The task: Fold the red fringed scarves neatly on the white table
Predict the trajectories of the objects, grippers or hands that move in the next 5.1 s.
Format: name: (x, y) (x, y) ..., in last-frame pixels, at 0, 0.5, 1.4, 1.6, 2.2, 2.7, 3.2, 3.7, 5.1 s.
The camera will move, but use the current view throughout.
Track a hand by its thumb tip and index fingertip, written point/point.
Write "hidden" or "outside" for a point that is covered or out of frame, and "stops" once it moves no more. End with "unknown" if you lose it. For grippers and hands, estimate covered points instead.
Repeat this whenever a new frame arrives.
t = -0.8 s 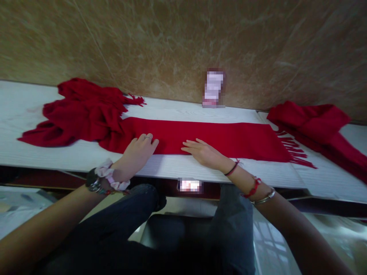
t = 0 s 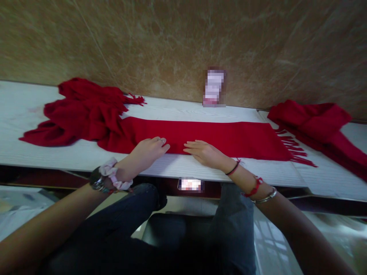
left hand: (159, 149)/(164, 150) (149, 155)/(167, 151) (170, 150)/(174, 149) (170, 147)/(175, 148) (164, 151)/(176, 152) (167, 151)/(180, 149) (165, 147)/(167, 141) (169, 139)/(168, 134) (172, 133)/(172, 125)

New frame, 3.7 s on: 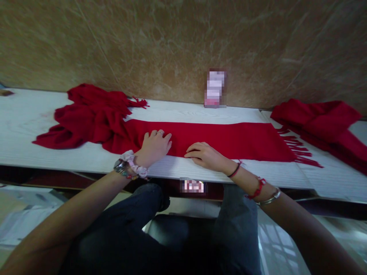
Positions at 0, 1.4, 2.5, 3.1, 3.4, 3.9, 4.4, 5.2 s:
red fringed scarf: (155, 128) (151, 128) (151, 128) (151, 128) (151, 128) (151, 128) (151, 128) (148, 137)
left hand: (171, 141)/(170, 135) (174, 134)/(174, 127) unknown
right hand: (190, 158)/(184, 158) (190, 158)/(184, 159) (179, 147)/(175, 137) (196, 133)/(195, 123) (199, 135)/(198, 127) (215, 133)/(216, 123) (206, 148)/(205, 137) (160, 159)/(155, 150)

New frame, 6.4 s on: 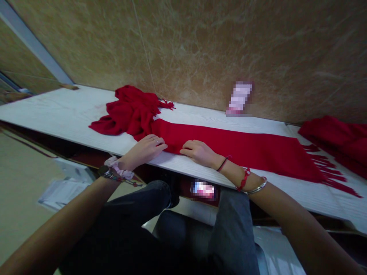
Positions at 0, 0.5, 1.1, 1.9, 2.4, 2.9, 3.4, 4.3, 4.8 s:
left hand: (161, 148)/(164, 149) (159, 150)/(168, 150) (159, 150)/(169, 150) (158, 157)/(175, 151) (161, 155)/(174, 152) (160, 150)/(169, 149) (157, 146)/(162, 148) (174, 142)/(176, 135) (175, 146)/(174, 134)
right hand: (183, 154)/(180, 154) (186, 156)/(176, 156) (186, 156)/(174, 151) (170, 127)/(172, 126) (172, 124)/(170, 123) (176, 124)/(173, 125) (173, 122)/(173, 123) (180, 138)/(182, 128) (230, 147)/(232, 138)

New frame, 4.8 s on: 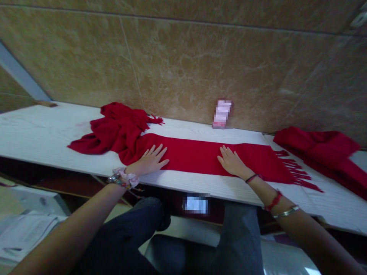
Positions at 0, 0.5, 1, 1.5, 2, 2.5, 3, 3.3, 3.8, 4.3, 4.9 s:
red fringed scarf: (167, 151) (178, 154) (178, 154) (187, 150) (196, 147) (240, 155) (247, 150) (252, 151) (247, 151) (230, 152) (224, 137)
left hand: (166, 161)/(164, 148) (188, 150)/(187, 141) (191, 148)/(191, 140) (196, 146)/(196, 143) (203, 137)/(203, 138) (261, 120)/(264, 119) (266, 153)/(267, 146) (260, 182)/(261, 169) (237, 160)/(242, 160) (232, 162)/(234, 161) (213, 148)/(218, 145)
right hand: (219, 158)/(220, 149) (205, 152)/(206, 144) (213, 160)/(212, 151) (199, 173)/(195, 172) (206, 165)/(203, 167) (292, 155)/(281, 149) (291, 174)/(277, 166) (289, 176)/(276, 170) (292, 175)/(280, 171) (284, 175)/(276, 171) (254, 159)/(246, 156)

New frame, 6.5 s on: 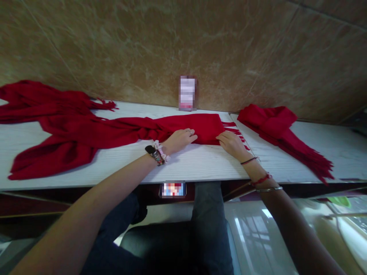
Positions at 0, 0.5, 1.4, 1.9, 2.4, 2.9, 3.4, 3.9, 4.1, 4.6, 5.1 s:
red fringed scarf: (148, 129) (146, 128) (148, 130) (148, 130) (150, 130) (150, 130) (150, 130) (152, 131) (152, 131) stops
left hand: (191, 139)/(193, 139) (194, 147)/(200, 140) (198, 151)/(204, 141) (199, 150)/(204, 140) (200, 149)/(204, 139) (200, 149)/(205, 139) (200, 149)/(204, 140) (200, 150)/(205, 143) unknown
right hand: (220, 139)/(215, 140) (213, 110)/(210, 110) (217, 121)/(216, 114) (220, 123)/(223, 116) (224, 122)/(221, 117) (221, 120)/(216, 110) (220, 125)/(217, 122) (219, 123)/(216, 119) (222, 122)/(220, 117) (212, 123)/(214, 118) (209, 121)/(210, 114)

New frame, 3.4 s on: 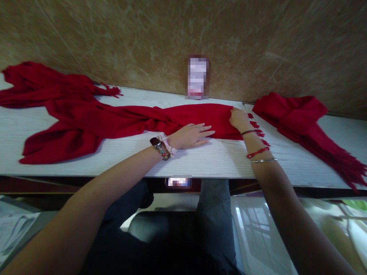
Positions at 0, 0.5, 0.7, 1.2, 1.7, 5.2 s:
right hand: (232, 116)/(229, 113) (231, 114)/(227, 109) (235, 113)/(232, 108) (223, 113)/(225, 108) (220, 112)/(222, 103) (187, 125)/(185, 124)

